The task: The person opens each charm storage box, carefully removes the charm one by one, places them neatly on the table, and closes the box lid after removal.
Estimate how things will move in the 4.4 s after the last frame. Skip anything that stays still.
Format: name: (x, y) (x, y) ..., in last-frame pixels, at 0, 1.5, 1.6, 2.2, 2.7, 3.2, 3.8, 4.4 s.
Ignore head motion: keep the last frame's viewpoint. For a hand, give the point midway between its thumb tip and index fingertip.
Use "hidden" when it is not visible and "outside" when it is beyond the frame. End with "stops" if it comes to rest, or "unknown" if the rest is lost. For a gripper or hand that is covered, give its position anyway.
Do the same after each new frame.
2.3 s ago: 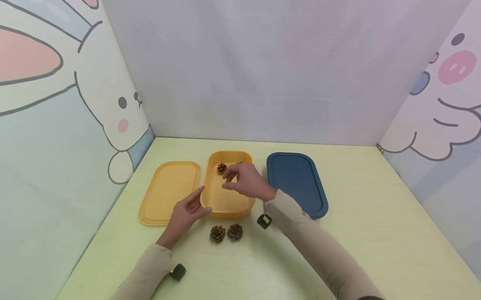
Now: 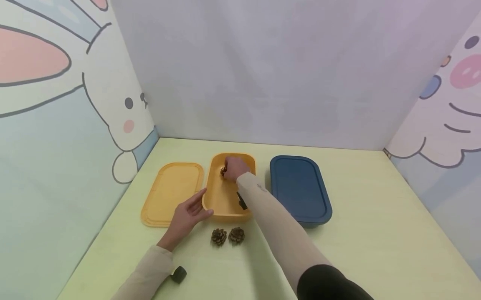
small brown pine cone: (224, 172) (233, 178) (233, 181) (249, 202) (253, 229) (253, 232) stops
right hand: (225, 173) (232, 182) (233, 186) (249, 209) (253, 235) stops

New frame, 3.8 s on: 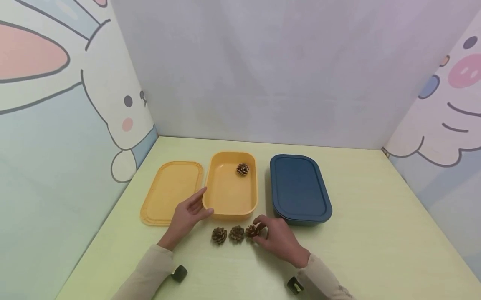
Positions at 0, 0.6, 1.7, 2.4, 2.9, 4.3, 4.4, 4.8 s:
right hand: (254, 236) (254, 234) (248, 198) (240, 166) (240, 165) (240, 172) stops

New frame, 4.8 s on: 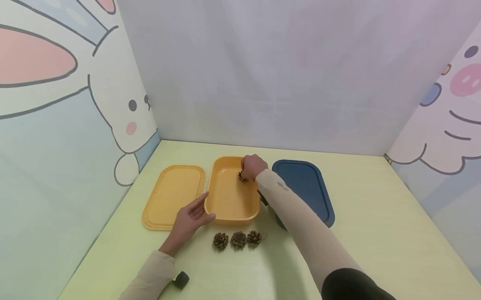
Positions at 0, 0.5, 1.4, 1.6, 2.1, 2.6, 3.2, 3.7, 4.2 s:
small brown pine cone: (243, 176) (242, 175) (244, 182) (248, 190) (262, 211) (270, 235) (270, 241) stops
left hand: (209, 206) (209, 206) (210, 205) (210, 204) (210, 204) (209, 205) (209, 204) (209, 204) (211, 188)
right hand: (243, 175) (242, 175) (243, 183) (248, 192) (264, 213) (272, 237) (272, 245) (270, 242) (274, 238)

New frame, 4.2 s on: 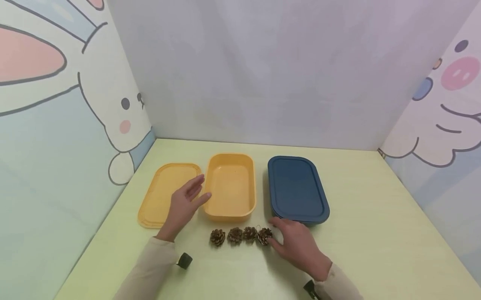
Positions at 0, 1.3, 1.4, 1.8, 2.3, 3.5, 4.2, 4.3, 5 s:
dark blue box lid: (298, 188) (297, 190) (297, 191) (298, 188) (301, 178) (316, 150) (310, 165) (312, 168) (331, 170)
left hand: (206, 187) (284, 202) (284, 202) (285, 201) (284, 181) (272, 162) (272, 163) (272, 164) (246, 175)
right hand: (270, 235) (317, 196) (316, 196) (318, 193) (331, 178) (345, 167) (338, 168) (338, 168) (352, 166)

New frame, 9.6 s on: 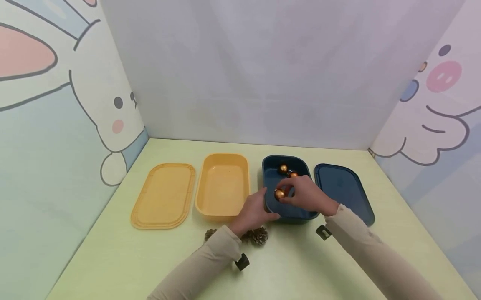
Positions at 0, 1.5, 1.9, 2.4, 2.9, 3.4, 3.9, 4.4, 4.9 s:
shiny copper ball ornament: (280, 194) (278, 233) (276, 235) stops
right hand: (279, 199) (278, 240) (275, 240) (276, 238) (282, 236) (291, 217) (297, 189) (296, 192) (295, 197)

